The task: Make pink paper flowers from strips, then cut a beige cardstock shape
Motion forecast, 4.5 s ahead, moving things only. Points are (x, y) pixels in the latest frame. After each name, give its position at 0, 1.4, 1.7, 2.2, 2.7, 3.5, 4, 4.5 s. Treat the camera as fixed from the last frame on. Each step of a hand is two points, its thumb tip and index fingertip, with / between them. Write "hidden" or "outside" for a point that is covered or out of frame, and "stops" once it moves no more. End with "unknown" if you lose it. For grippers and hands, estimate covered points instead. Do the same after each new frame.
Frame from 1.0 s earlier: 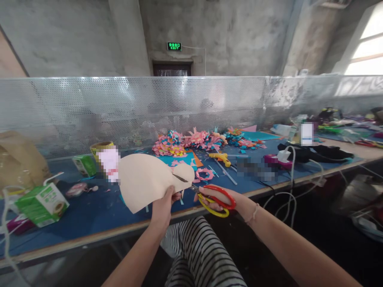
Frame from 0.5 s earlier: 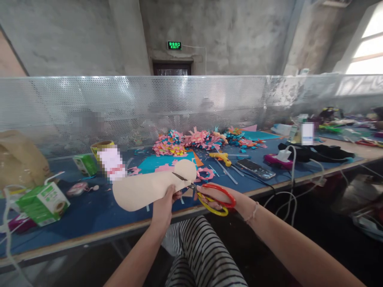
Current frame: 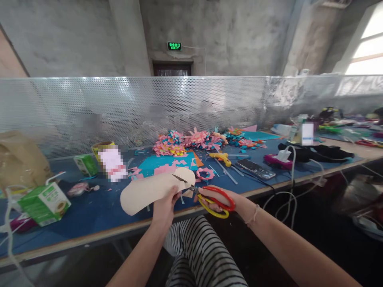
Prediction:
beige cardstock sheet: (154, 189) (157, 192) (157, 191) (159, 189) (158, 189) (157, 152) (155, 162) (155, 162)
red and yellow scissors: (207, 197) (204, 198) (203, 199) (202, 196) (199, 192) (203, 169) (200, 165) (189, 157)
left hand: (177, 186)/(172, 182) (183, 186)/(178, 181) (175, 184)/(175, 180) (177, 185)/(175, 180) (176, 181)/(177, 176) (165, 155)/(163, 154) (193, 178)/(191, 177) unknown
right hand: (198, 188)/(197, 203) (190, 184)/(192, 198) (190, 185)/(193, 199) (192, 180)/(194, 196) (187, 175)/(191, 192) (205, 171)/(205, 167) (201, 164)/(203, 162) (188, 159)/(190, 156)

